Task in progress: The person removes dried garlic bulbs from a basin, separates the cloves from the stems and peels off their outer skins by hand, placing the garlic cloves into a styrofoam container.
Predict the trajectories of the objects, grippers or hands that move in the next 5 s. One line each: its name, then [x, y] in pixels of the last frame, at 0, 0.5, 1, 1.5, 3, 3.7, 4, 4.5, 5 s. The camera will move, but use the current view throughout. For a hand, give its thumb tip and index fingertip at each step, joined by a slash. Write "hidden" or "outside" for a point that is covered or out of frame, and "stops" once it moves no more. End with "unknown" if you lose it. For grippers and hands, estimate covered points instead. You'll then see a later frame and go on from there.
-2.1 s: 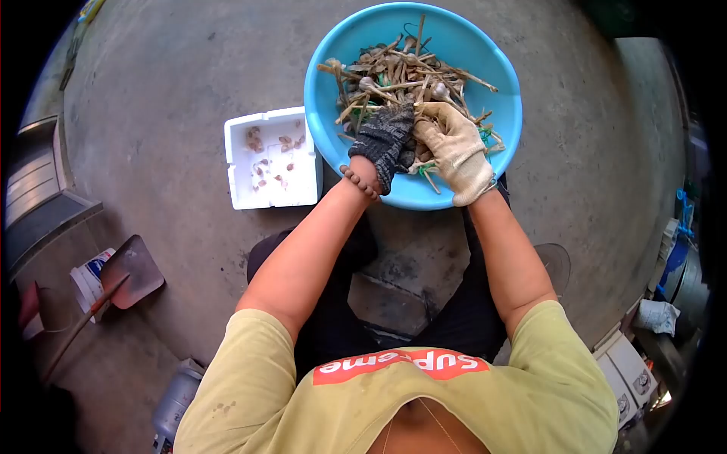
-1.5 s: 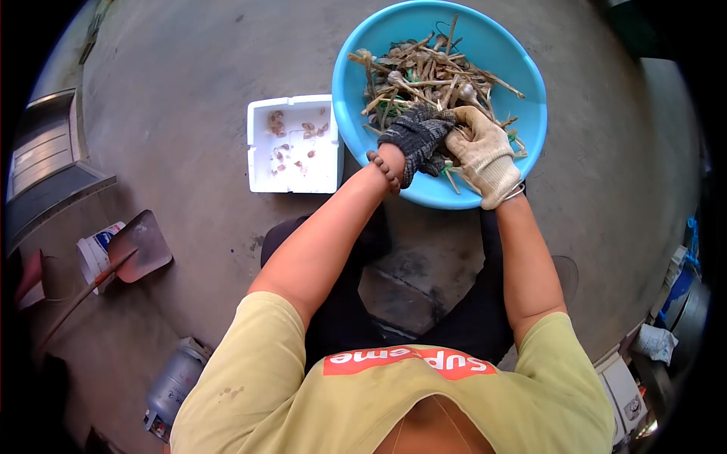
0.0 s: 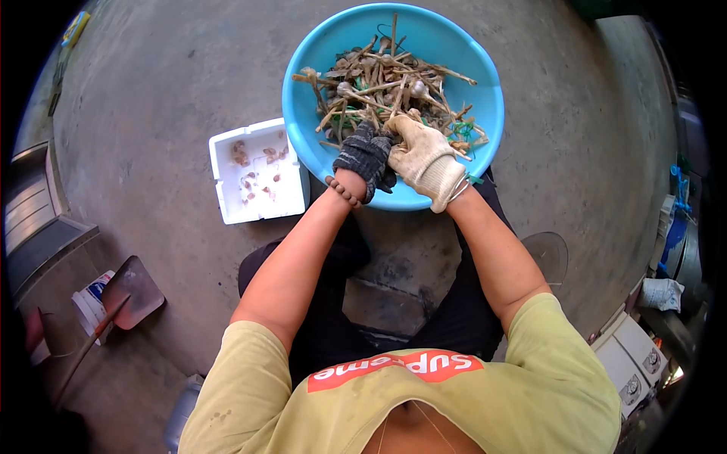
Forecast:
dried garlic bulb: [387, 137] [387, 124] [388, 127] [371, 128] [368, 135] [387, 128] [379, 133] [385, 126] [362, 144]
left hand: [390, 178]/[393, 141] [392, 152]/[390, 123] [392, 146]/[394, 134] [386, 136]/[377, 112] [374, 128]/[384, 120] [393, 159]/[390, 126] [395, 155]/[386, 123] [390, 139]/[393, 124] [366, 122]/[380, 111]
right hand: [398, 146]/[391, 126] [394, 119]/[396, 120] [396, 118]/[397, 122] [414, 103]/[402, 99] [376, 135]/[373, 120] [390, 137]/[390, 120] [386, 149]/[386, 133] [395, 129]/[393, 116] [366, 156]/[359, 128]

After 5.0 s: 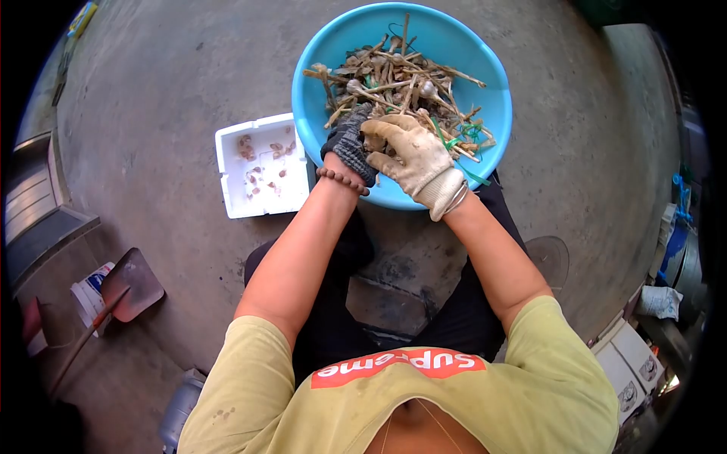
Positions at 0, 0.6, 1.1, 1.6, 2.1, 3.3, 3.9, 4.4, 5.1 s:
dried garlic bulb: [374, 141] [388, 129] [405, 132] [407, 134] [409, 133] [414, 131] [408, 138] [401, 132] [393, 141]
left hand: [378, 119]/[392, 109] [399, 142]/[392, 122] [401, 147]/[403, 131] [402, 153]/[404, 131] [400, 154]/[406, 133] [414, 141]/[411, 120] [399, 146]/[408, 129] [395, 144]/[401, 134] [397, 151]/[402, 133]
right hand: [379, 153]/[373, 125] [406, 122]/[398, 114] [406, 136]/[408, 121] [408, 145]/[415, 127] [402, 146]/[409, 122] [421, 125]/[411, 121] [407, 145]/[397, 138] [408, 139]/[405, 137] [402, 139]/[398, 130]

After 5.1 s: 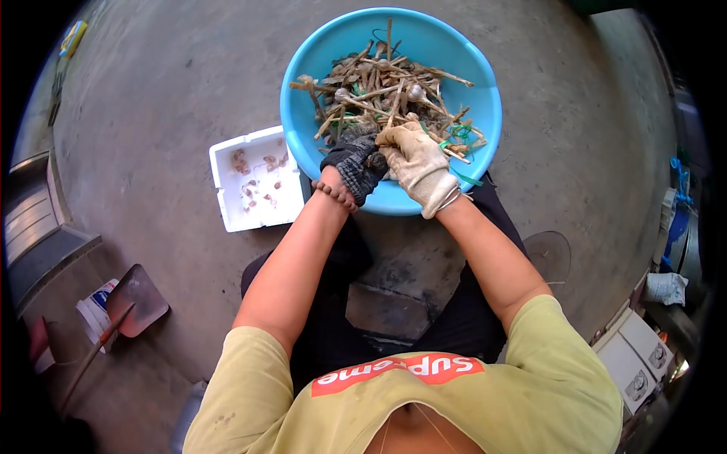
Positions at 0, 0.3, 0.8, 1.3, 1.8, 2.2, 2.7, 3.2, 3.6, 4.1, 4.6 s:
garlic bunch tied with green string: [396, 173] [396, 173] [396, 173] [418, 151] [414, 151] [403, 141] [413, 164] [412, 170] [397, 175] [400, 183] [391, 177]
dried garlic bulb: hidden hidden hidden hidden hidden hidden [402, 149] [394, 161] [384, 143] [396, 148] [391, 155]
left hand: [384, 158]/[389, 140] [390, 150]/[397, 139] [313, 161]/[316, 152] [324, 162]/[297, 125] [349, 155]/[346, 132] [363, 144]/[343, 123] [409, 166]/[397, 151] [408, 170]/[405, 156] [389, 168]/[384, 135] [398, 170]/[391, 139] [389, 168]/[395, 147]
right hand: [387, 146]/[383, 138] [393, 135]/[388, 135] [393, 124]/[392, 120] [441, 122]/[441, 88] [441, 163]/[441, 157] [435, 149]/[433, 139] [415, 170]/[409, 140] [449, 122]/[461, 104] [377, 156]/[384, 130] [383, 164]/[400, 139] [377, 171]/[389, 144]

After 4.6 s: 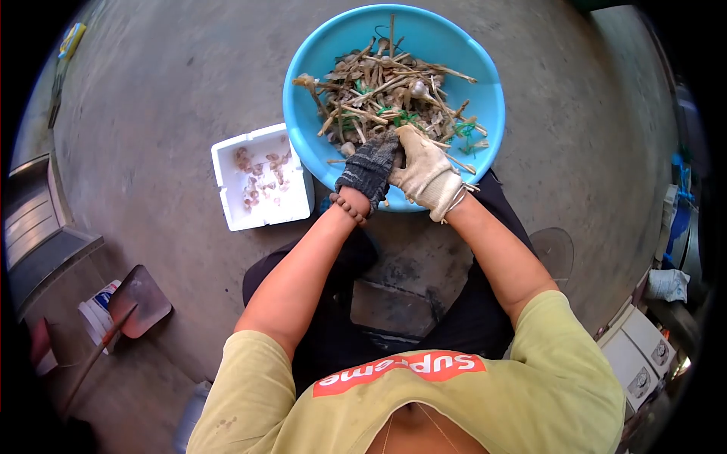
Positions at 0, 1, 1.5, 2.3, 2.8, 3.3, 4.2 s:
dried garlic bulb: [396, 151] [389, 156] [386, 159] [381, 157] [383, 145] stops
left hand: [394, 164]/[401, 143] [397, 168]/[395, 147] [393, 162]/[389, 139] [382, 145]/[380, 141] [389, 148]/[384, 133] [387, 163]/[397, 149] [383, 158]/[389, 133]
right hand: [383, 167]/[394, 140] [382, 161]/[392, 141] [384, 165]/[390, 149] [379, 166]/[386, 147] [376, 159]/[388, 129] [381, 160]/[389, 132] [378, 159]/[387, 125]

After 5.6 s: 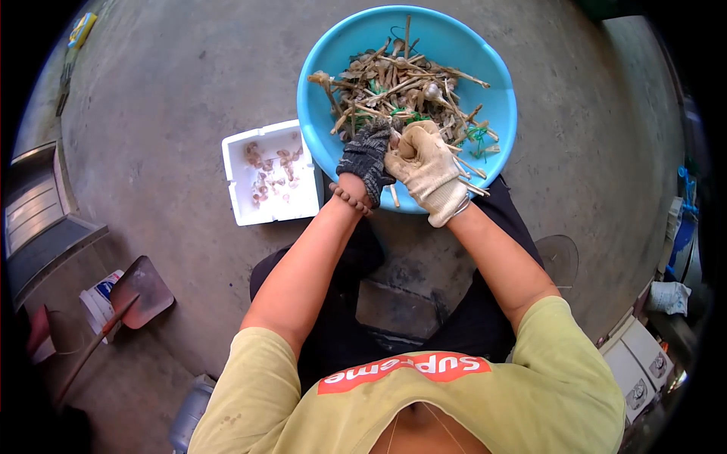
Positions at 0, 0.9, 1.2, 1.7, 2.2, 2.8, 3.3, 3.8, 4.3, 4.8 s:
dried garlic bulb: [394, 140] [384, 127] [383, 133] [389, 138] [384, 133] [383, 133] [383, 127] [400, 137] [385, 138] [382, 139]
left hand: [396, 170]/[389, 133] [391, 138]/[392, 123] [392, 142]/[392, 127] [392, 158]/[393, 139] [383, 138]/[382, 127] [403, 151]/[400, 130] [391, 144]/[393, 123] [413, 141]/[402, 123] [409, 148]/[401, 128] [400, 141]/[396, 126]
right hand: [390, 161]/[408, 153] [397, 132]/[403, 139] [396, 135]/[398, 143] [395, 137]/[397, 140] [393, 133]/[394, 133] [392, 137]/[400, 129] [397, 134]/[400, 128] [417, 132]/[414, 130] [401, 135]/[400, 134] [399, 137]/[397, 138]

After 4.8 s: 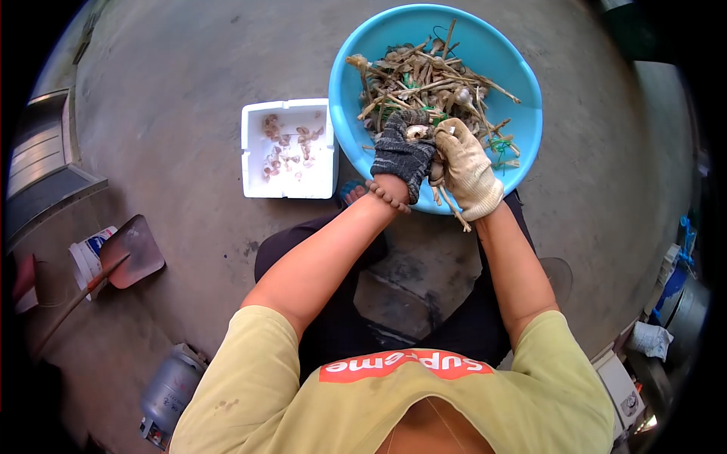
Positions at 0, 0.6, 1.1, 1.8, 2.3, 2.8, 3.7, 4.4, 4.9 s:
left hand: [437, 139]/[434, 124] [429, 126]/[422, 108] [437, 133]/[422, 111] [417, 129]/[426, 117] [434, 134]/[431, 112] [434, 151]/[439, 132] [419, 145]/[426, 122] [433, 150]/[429, 119] [434, 154]/[426, 120]
right hand: [438, 134]/[436, 135] [450, 123]/[441, 120] [437, 137]/[435, 137] [445, 123]/[437, 120] [473, 114]/[463, 108] [425, 143]/[436, 126] [439, 131]/[441, 126] [436, 135]/[437, 129] [429, 142]/[437, 138]

